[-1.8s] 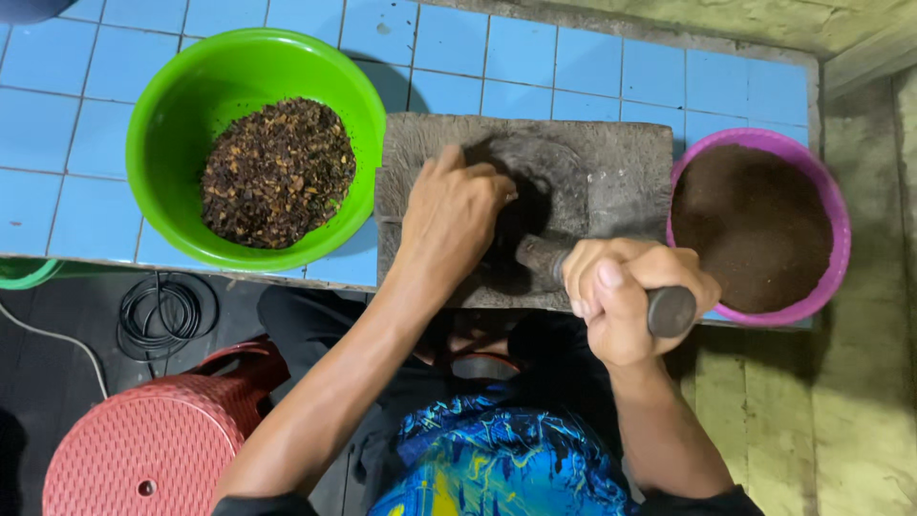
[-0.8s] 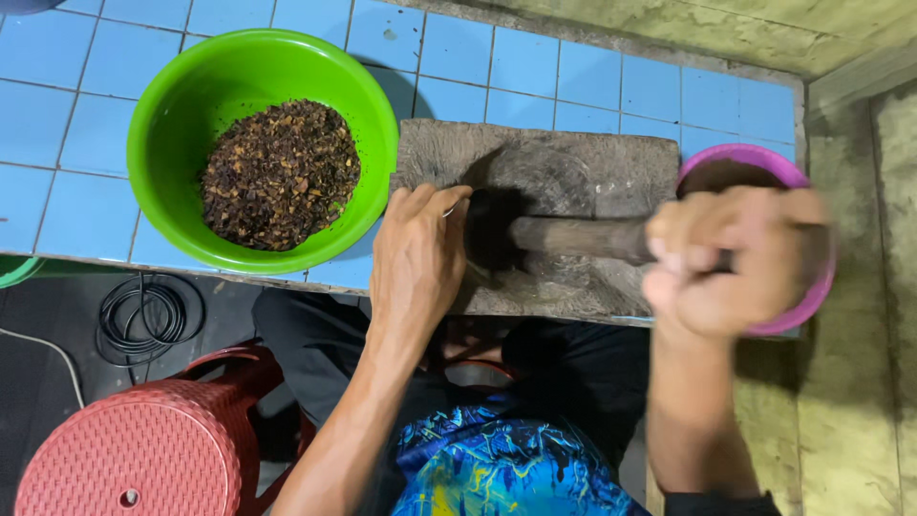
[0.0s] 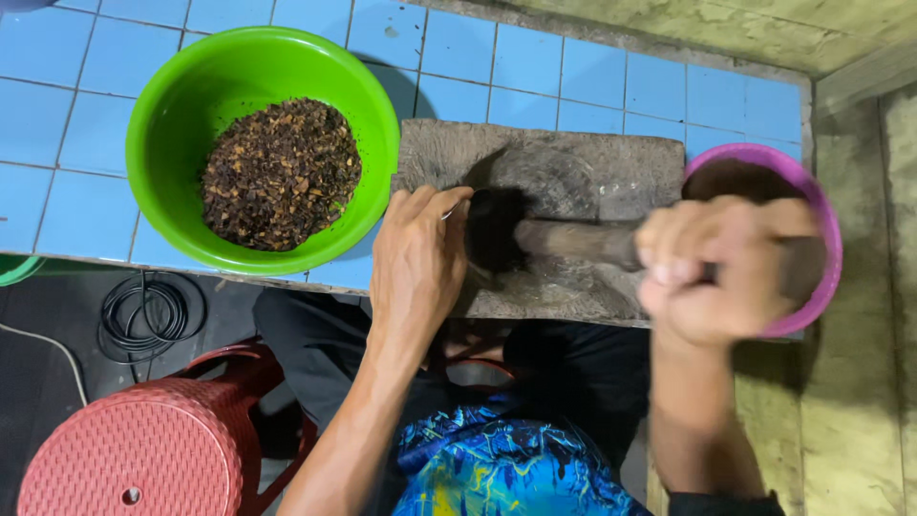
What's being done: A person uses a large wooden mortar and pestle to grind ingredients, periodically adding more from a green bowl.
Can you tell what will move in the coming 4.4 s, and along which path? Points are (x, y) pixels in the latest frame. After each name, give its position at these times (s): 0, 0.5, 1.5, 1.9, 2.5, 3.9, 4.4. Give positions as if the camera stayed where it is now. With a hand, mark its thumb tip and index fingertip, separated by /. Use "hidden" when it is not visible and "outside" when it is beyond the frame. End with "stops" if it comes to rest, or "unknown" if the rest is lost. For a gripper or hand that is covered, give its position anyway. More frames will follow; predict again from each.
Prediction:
wooden pestle: (645, 248) (575, 222) (611, 241) (635, 218) (674, 234) (683, 280) (666, 287)
small metal spoon: (451, 212) (453, 209) (447, 208) (446, 208) (448, 213) (536, 200) (517, 223)
left hand: (461, 205)/(471, 192) (462, 204)/(470, 188) (459, 202)/(469, 195) (458, 200)/(467, 194) (459, 206)/(471, 195) (522, 203)/(525, 212) (505, 213)/(524, 210)
right hand: (728, 227)/(695, 269) (557, 175)/(568, 219) (653, 199)/(632, 243) (623, 154)/(617, 205) (703, 244)/(764, 240) (803, 287)/(756, 318) (798, 306)/(760, 325)

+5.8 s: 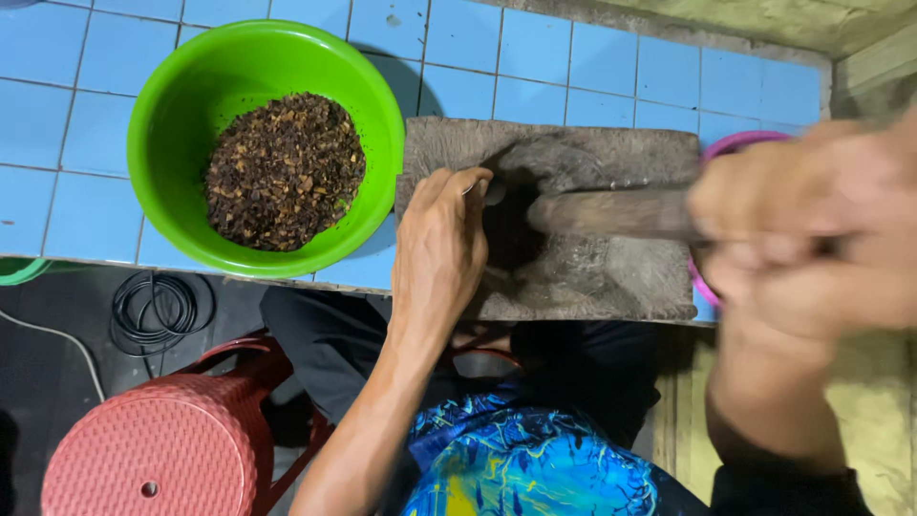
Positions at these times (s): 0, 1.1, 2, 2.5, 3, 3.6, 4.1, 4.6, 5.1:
wooden pestle: (695, 215) (605, 233) (686, 285) (682, 262) (619, 236) (605, 230) (707, 248) (644, 246) (595, 238)
small metal spoon: (480, 189) (475, 192) (521, 198) (493, 190) (477, 191) (472, 184) stops
left hand: (472, 187)/(485, 179) (476, 195)/(486, 185) (499, 217)/(516, 221) (474, 208)/(504, 187) (481, 194)/(496, 183) (470, 183)/(487, 174) (474, 187)/(488, 179) stops
right hand: (717, 251)/(785, 253) (580, 190)/(596, 235) (788, 281)/(761, 311) (824, 317)/(745, 281) (642, 188)/(636, 234) (598, 181)/(612, 229) (712, 297)/(842, 278) (684, 218)/(670, 259) (591, 196)/(607, 239)

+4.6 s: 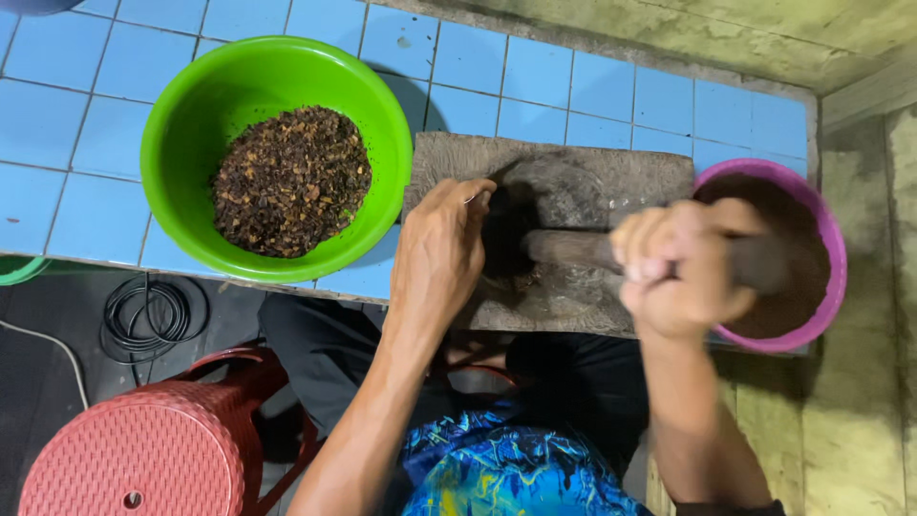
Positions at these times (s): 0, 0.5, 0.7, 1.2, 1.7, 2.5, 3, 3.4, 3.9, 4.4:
wooden pestle: (642, 254) (596, 244) (642, 259) (599, 235) (686, 301) (700, 255) (655, 255) (608, 237) (719, 296) (675, 289)
small metal spoon: (474, 198) (474, 197) (477, 200) (474, 193) (531, 219) (484, 206) (469, 218) (473, 216) (560, 205) (515, 251)
left hand: (481, 196)/(492, 190) (478, 198)/(493, 188) (482, 201)/(493, 193) (479, 196)/(494, 188) (512, 221)/(530, 203) (485, 204)/(502, 191) (477, 216)/(490, 206) (480, 215)/(489, 203) (526, 213)/(545, 212) (502, 258)/(517, 252)
right hand: (679, 227)/(666, 266) (593, 203)/(607, 245) (671, 234)/(668, 268) (591, 191)/(603, 240) (844, 312)/(785, 350) (845, 250)/(804, 283) (694, 221)/(677, 262) (598, 190)/(617, 229) (841, 297)/(824, 319) (748, 270)/(727, 290)

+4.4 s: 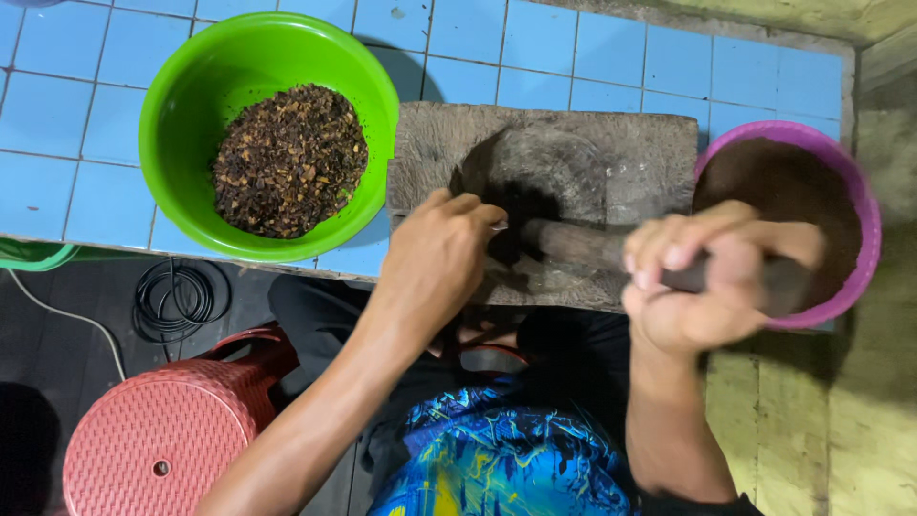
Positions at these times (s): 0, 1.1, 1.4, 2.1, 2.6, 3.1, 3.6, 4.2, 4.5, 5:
wooden pestle: (652, 259) (600, 207) (675, 208) (668, 225) (610, 209) (655, 274) (688, 210) (633, 217) (677, 198) (632, 229)
small metal spoon: (499, 225) (461, 183) (461, 183) (462, 187) (461, 186) (507, 188) (473, 177) (457, 186) stops
left hand: (484, 232)/(501, 226) (465, 180)/(477, 173) (465, 183)/(475, 175) (463, 189)/(477, 173) (467, 185)/(477, 171) (501, 196)/(504, 205) (466, 184)/(488, 172) (461, 189)/(474, 181) (459, 186)/(471, 184) (463, 189)/(472, 189)
right hand: (728, 237)/(709, 260) (600, 153)/(610, 188) (847, 126)/(789, 211) (774, 187)/(739, 227) (624, 157)/(625, 208) (689, 258)/(677, 309) (723, 194)/(814, 199) (699, 165)/(673, 206) (626, 147)/(622, 167) (683, 172)/(673, 216)

